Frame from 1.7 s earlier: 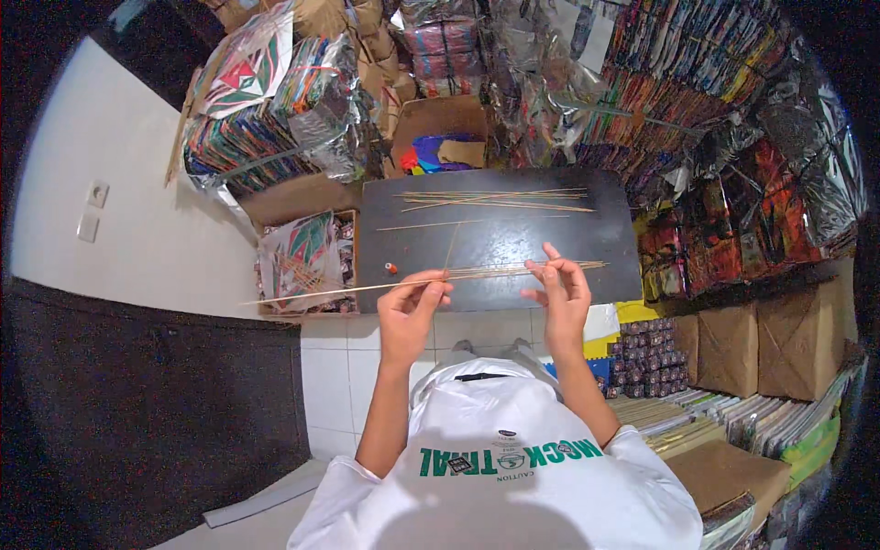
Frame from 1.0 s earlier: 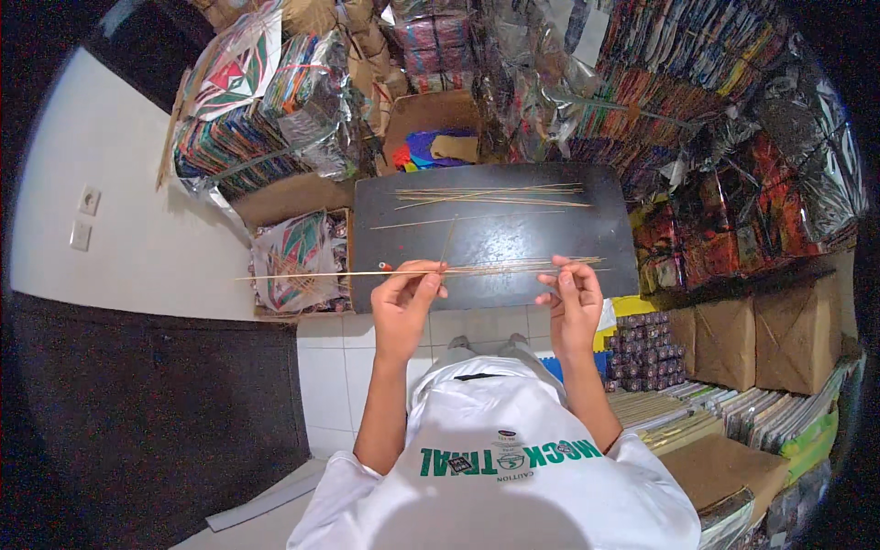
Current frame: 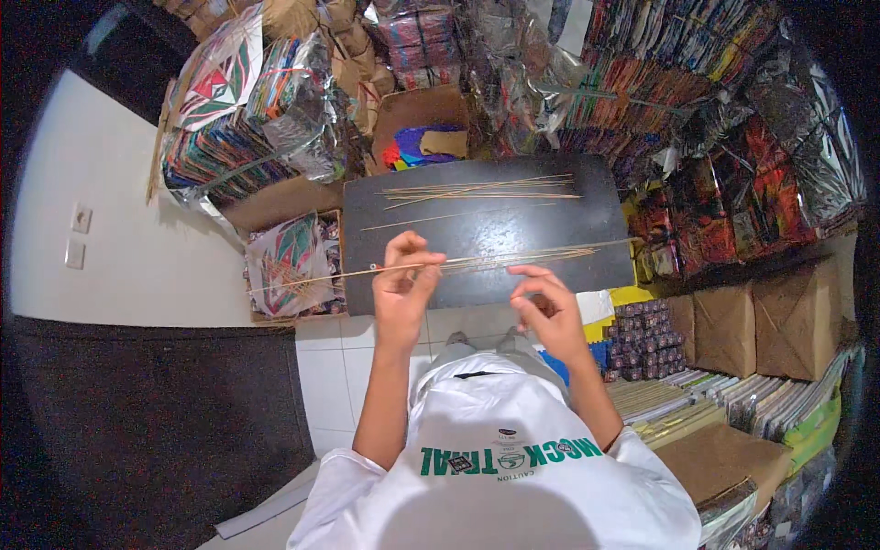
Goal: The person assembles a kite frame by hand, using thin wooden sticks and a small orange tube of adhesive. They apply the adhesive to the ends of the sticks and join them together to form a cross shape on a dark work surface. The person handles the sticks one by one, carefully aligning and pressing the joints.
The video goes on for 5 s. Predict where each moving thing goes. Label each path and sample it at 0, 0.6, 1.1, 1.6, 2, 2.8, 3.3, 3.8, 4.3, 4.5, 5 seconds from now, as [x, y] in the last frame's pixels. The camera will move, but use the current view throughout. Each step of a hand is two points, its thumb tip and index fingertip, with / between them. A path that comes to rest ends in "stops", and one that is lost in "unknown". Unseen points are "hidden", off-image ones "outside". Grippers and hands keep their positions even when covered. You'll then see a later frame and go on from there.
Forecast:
cross-shaped kite frame of two thin wooden sticks: [443, 263] [487, 311] [482, 316] [483, 320] [482, 317] [481, 263] [477, 246] [476, 248] stops
left hand: [439, 270]/[441, 259] [478, 314]/[487, 302] [471, 317]/[478, 309] [469, 316]/[472, 303] [470, 311]/[468, 295] [472, 275]/[472, 265] [471, 259]/[467, 250] [473, 258]/[471, 252] [472, 259]/[472, 257] [470, 264]/[473, 263] [469, 264]/[468, 257]
right hand: [517, 302]/[514, 297] [500, 297]/[499, 287] [505, 296]/[502, 287] [516, 293]/[513, 288] [517, 294]/[517, 287] [515, 287]/[516, 283] [508, 287]/[511, 282] [508, 291]/[510, 286] stops

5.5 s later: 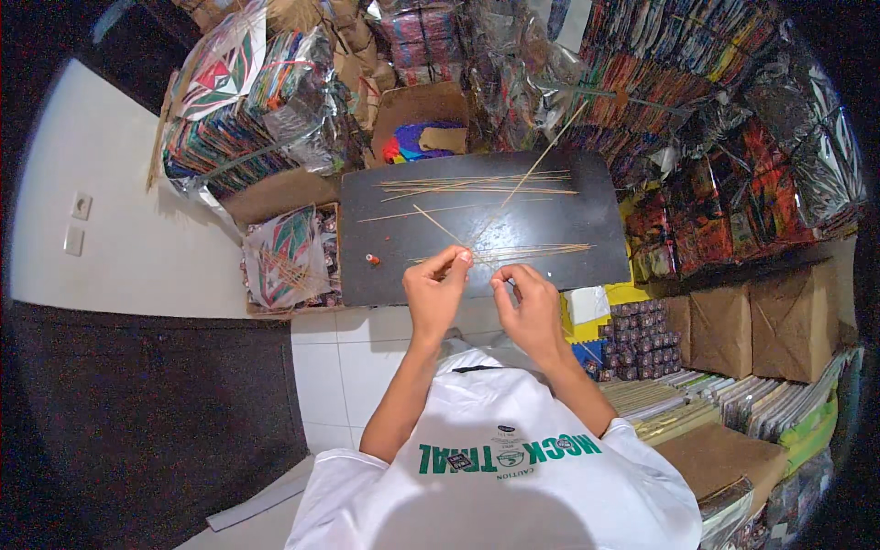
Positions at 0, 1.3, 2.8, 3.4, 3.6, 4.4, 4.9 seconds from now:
cross-shaped kite frame of two thin wooden sticks: [467, 247] [441, 276] [440, 284] [440, 281] [438, 282] [313, 262] [303, 266]
left hand: [464, 255]/[468, 256] [435, 280]/[436, 286] [430, 288]/[439, 294] [426, 285]/[441, 285] [429, 287]/[437, 282] [309, 262]/[314, 257] [299, 266]/[302, 261]
right hand: [498, 283]/[501, 280] [478, 302]/[480, 296] [478, 307]/[479, 300] [479, 306]/[481, 300] [480, 307]/[480, 301] [545, 279]/[548, 274] [527, 288]/[531, 285]

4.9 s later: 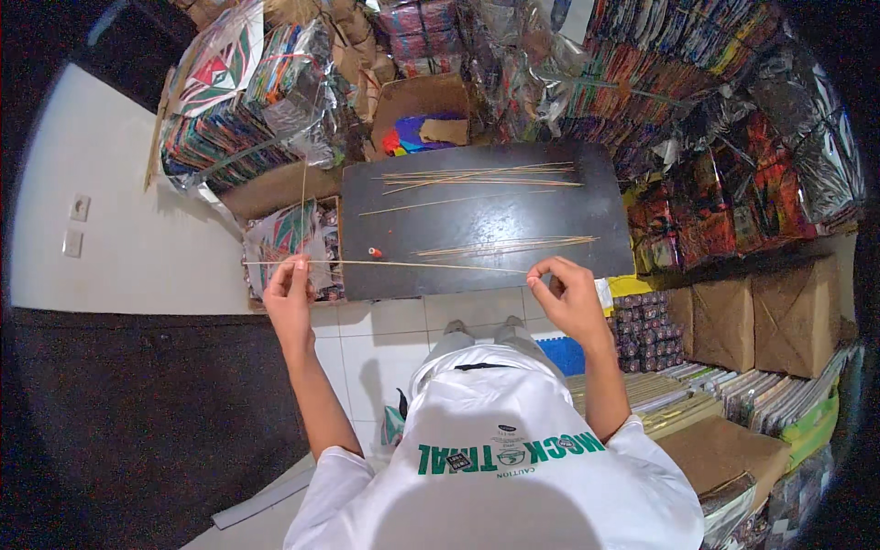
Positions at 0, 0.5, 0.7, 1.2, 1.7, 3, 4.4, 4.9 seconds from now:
cross-shaped kite frame of two thin wooden sticks: [305, 261] [299, 271] [280, 286] [297, 301] [305, 306] [296, 306] [289, 305] [305, 309]
left hand: [301, 261]/[304, 256] [283, 273]/[283, 266] [269, 278]/[246, 283] [378, 276]/[368, 252] [477, 302]/[476, 297] [492, 309]/[492, 300] [483, 315]/[486, 309] [483, 319]/[488, 312]
right hand: [533, 282]/[537, 278] [525, 293]/[525, 289] [518, 299]/[519, 294] [504, 307]/[506, 303] [511, 306]/[512, 299] [509, 301]/[512, 296] [507, 317]/[509, 310] [509, 316]/[511, 306]

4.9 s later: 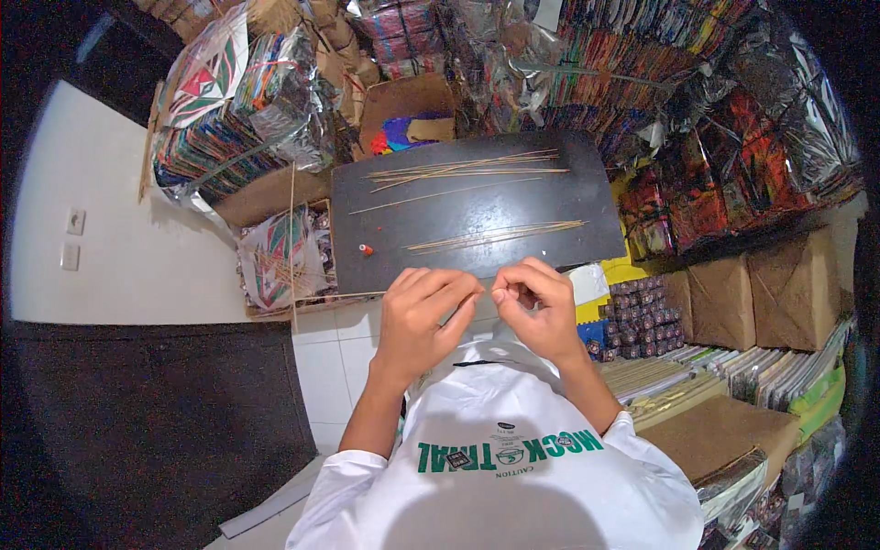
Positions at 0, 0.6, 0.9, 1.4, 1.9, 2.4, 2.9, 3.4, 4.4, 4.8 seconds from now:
cross-shaped kite frame of two thin wooden sticks: [294, 298] [300, 306] [292, 292] [277, 313] [292, 298] [299, 296] [300, 286] [298, 295] [313, 293] [335, 292]

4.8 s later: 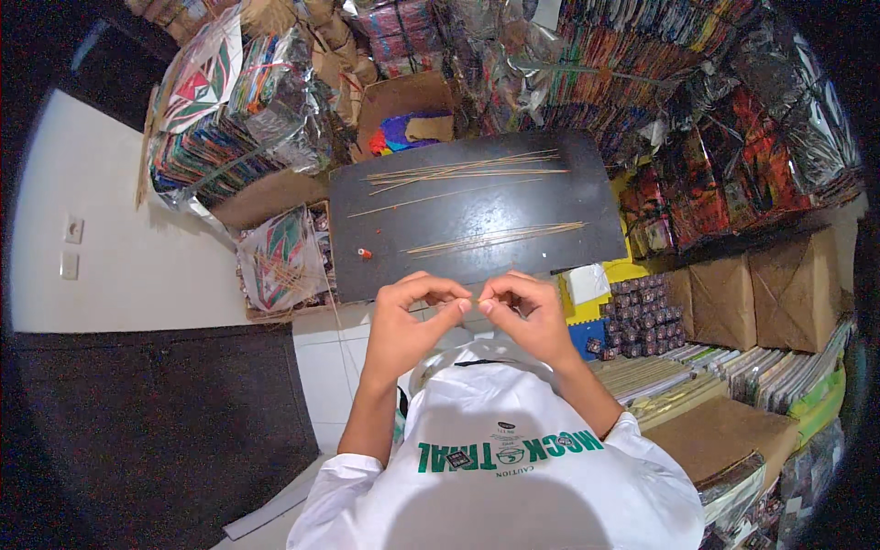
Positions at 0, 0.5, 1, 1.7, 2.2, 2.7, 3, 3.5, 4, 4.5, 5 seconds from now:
cross-shaped kite frame of two thin wooden sticks: [333, 304] [308, 317] [303, 326] [317, 305] [308, 302] [314, 302] [331, 300] [308, 299] [314, 297] [302, 314] [303, 307]
left hand: [465, 306]/[464, 293] [463, 298]/[463, 284] [471, 297]/[470, 287] [481, 305]/[486, 288] [480, 306]/[483, 291] [470, 300]/[471, 288] [468, 301]/[467, 291] [456, 291]/[456, 278] stops
right hand: [482, 307]/[483, 300] [480, 294]/[477, 295] [482, 293]/[477, 292] [489, 294]/[487, 304] [489, 293]/[486, 304] [490, 293]/[489, 302] [482, 293]/[482, 297] [474, 297]/[463, 284] [475, 287]/[474, 283] [471, 288]/[469, 290] [481, 283]/[471, 259]

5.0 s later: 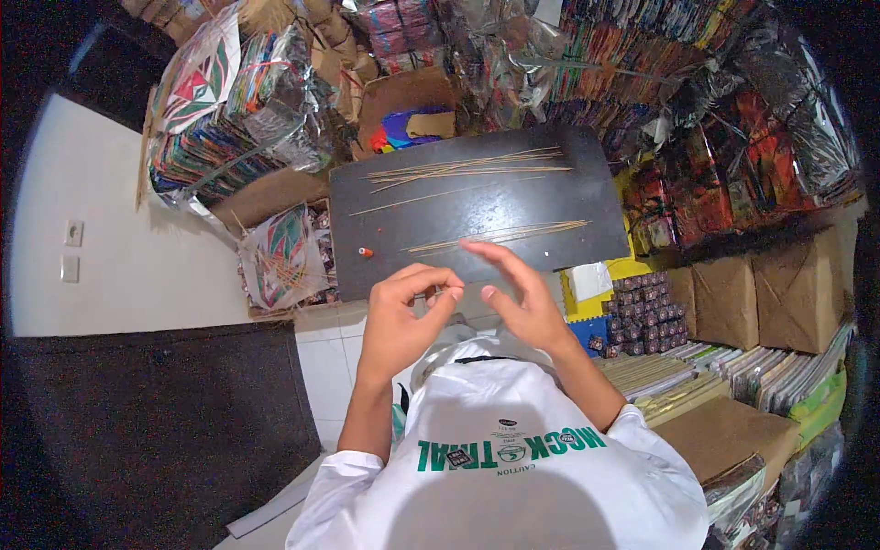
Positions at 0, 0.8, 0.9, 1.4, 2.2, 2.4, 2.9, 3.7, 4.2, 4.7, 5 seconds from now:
cross-shaped kite frame of two thin wooden sticks: [303, 309] [303, 318] [303, 318] [303, 312] [310, 304] [322, 302] [319, 298] [306, 299] [307, 276] [319, 245] [331, 234]
left hand: [455, 293]/[454, 283] [458, 292]/[455, 283] [458, 293]/[455, 282] [464, 297]/[462, 286] [467, 303]/[469, 293] [463, 299]/[465, 288] [456, 294]/[458, 283] [456, 304]/[455, 304] [451, 293]/[451, 286] stops
right hand: [482, 284]/[472, 260] [467, 288]/[460, 289] [468, 286]/[460, 286] [475, 290]/[473, 294] [475, 297]/[478, 302] [476, 295]/[478, 299] [469, 290]/[470, 288] [471, 297]/[469, 287] [479, 306]/[477, 294] [475, 308]/[472, 279] [475, 309]/[475, 277]

